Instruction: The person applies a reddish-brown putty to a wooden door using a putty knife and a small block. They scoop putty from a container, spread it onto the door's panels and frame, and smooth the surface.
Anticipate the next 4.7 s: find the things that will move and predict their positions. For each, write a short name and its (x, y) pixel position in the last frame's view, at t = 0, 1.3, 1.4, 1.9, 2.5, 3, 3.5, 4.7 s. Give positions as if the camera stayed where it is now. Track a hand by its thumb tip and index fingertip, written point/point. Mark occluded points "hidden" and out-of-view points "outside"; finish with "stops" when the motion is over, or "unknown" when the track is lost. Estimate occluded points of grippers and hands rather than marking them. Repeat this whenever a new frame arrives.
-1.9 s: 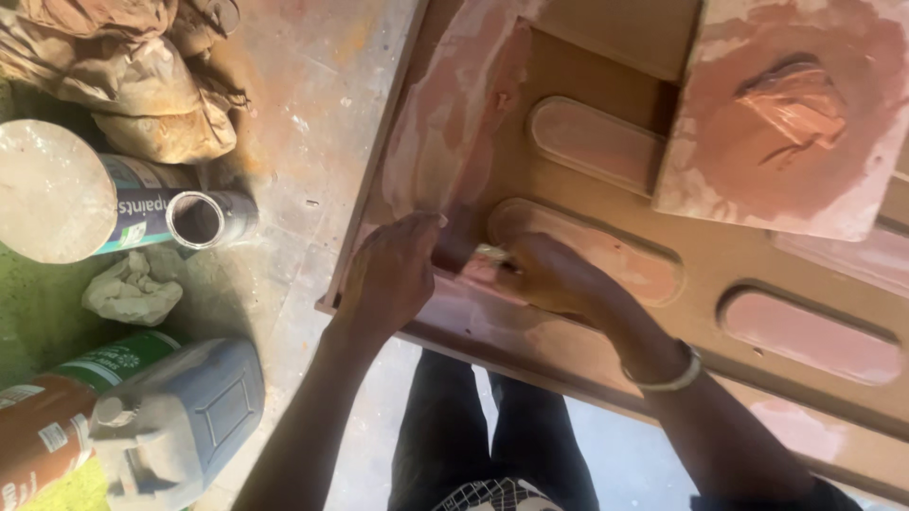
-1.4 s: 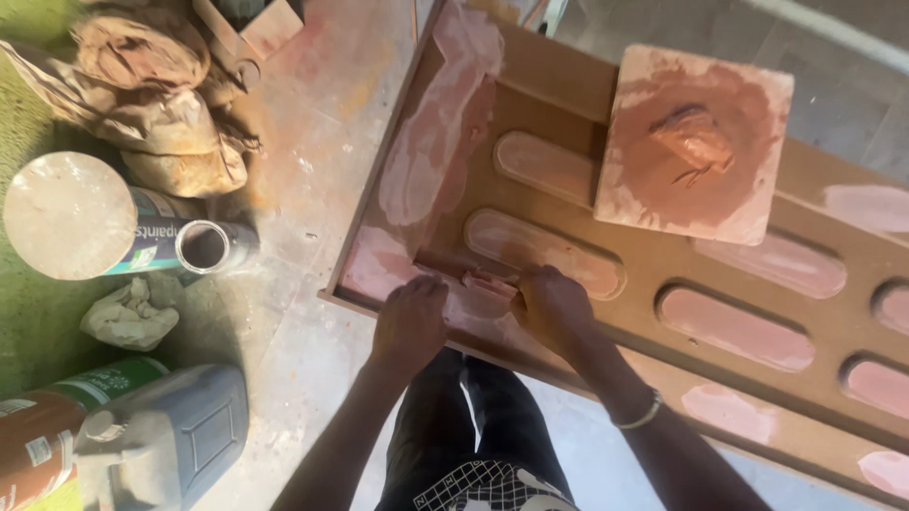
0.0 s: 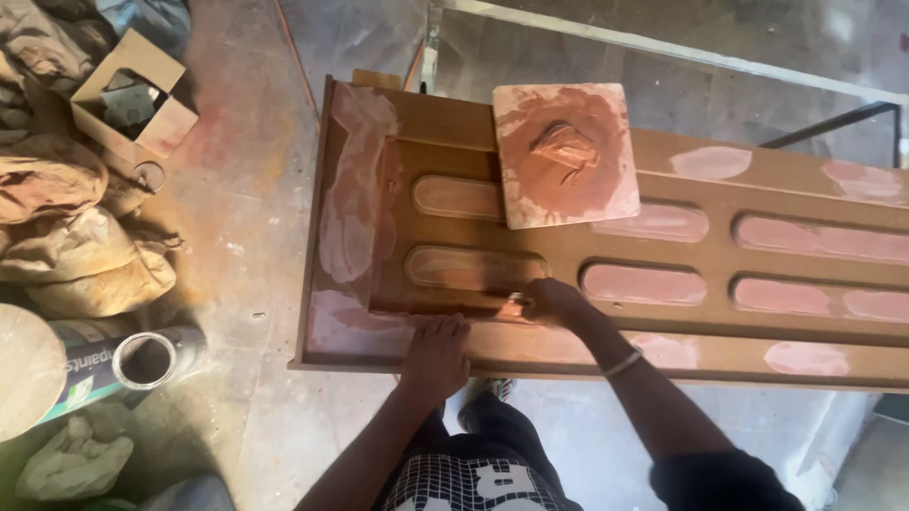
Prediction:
small putty knife: (514, 305) (577, 311) (564, 316) (632, 340) (633, 314) (648, 324) (608, 186) (642, 237)
left hand: (461, 357)/(464, 326) (552, 375)/(545, 345) (554, 379)/(547, 342) (572, 366)/(568, 337) (579, 372)/(578, 348) (583, 354)/(589, 331) (558, 362)/(563, 335) (616, 359)/(612, 334)
right hand: (529, 319)/(527, 313) (593, 328)/(584, 318) (583, 321)/(576, 317) (655, 335)/(639, 318) (644, 327)/(636, 320) (669, 338)/(649, 327) (628, 198)/(610, 189) (662, 246)/(653, 240)

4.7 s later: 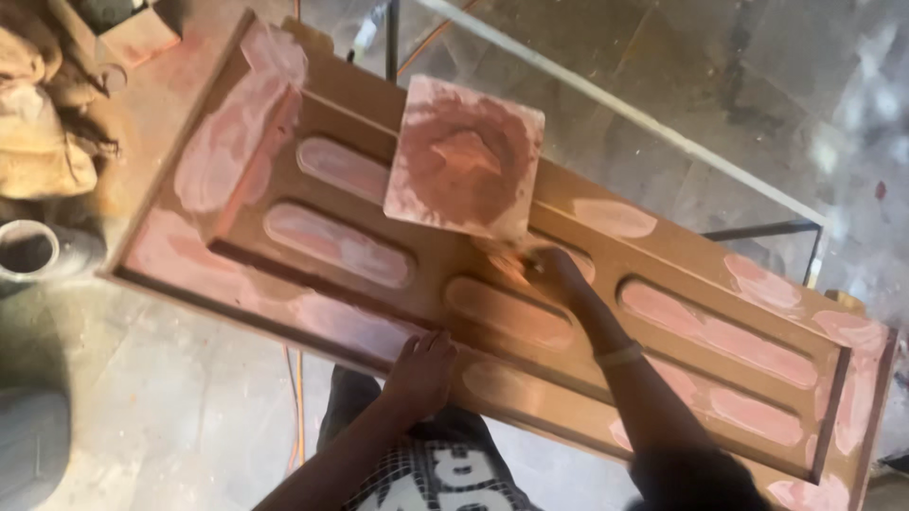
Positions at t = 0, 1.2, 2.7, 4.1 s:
small putty knife: (511, 261) (602, 382) (636, 393) (705, 425)
left hand: (445, 375)/(451, 350) (527, 412)/(530, 381) (598, 450)/(595, 423) (641, 447)/(639, 428)
right hand: (526, 275)/(522, 267) (623, 392)/(606, 375) (637, 406)/(627, 399) (720, 445)/(698, 429)

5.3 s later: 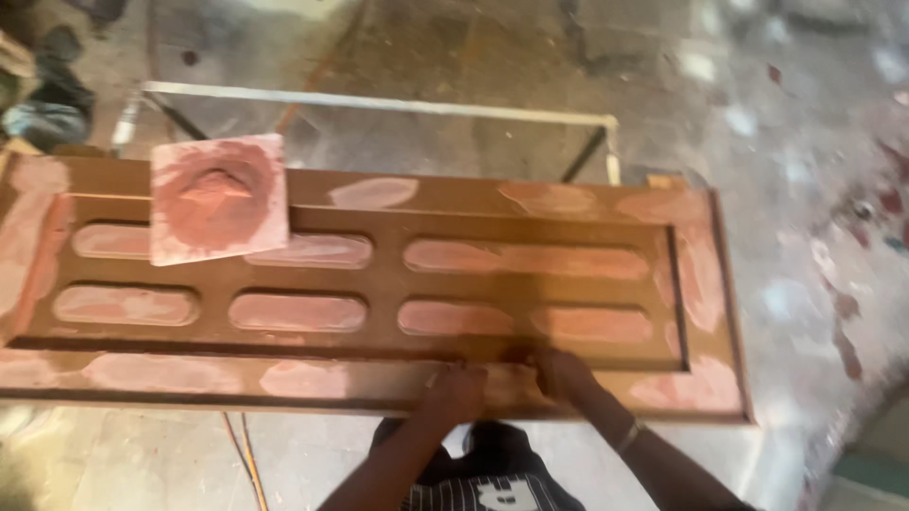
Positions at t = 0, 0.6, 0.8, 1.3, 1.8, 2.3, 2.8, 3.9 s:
small putty knife: (528, 366) (269, 201) (215, 192) (240, 215) (303, 217) (584, 344) (575, 353) (628, 354)
left hand: (480, 401)/(483, 371) (281, 270)/(274, 244) (270, 267)/(264, 243) (268, 275)/(261, 251) (289, 286)/(279, 262) (535, 384)/(533, 353) (548, 403)/(542, 373) (579, 404)/(579, 373)
right hand: (551, 362)/(533, 352) (280, 206)/(265, 202) (223, 196)/(221, 195) (248, 214)/(244, 209) (320, 215)/(308, 215) (609, 364)/(597, 358) (582, 359)/(578, 350) (645, 361)/(621, 354)

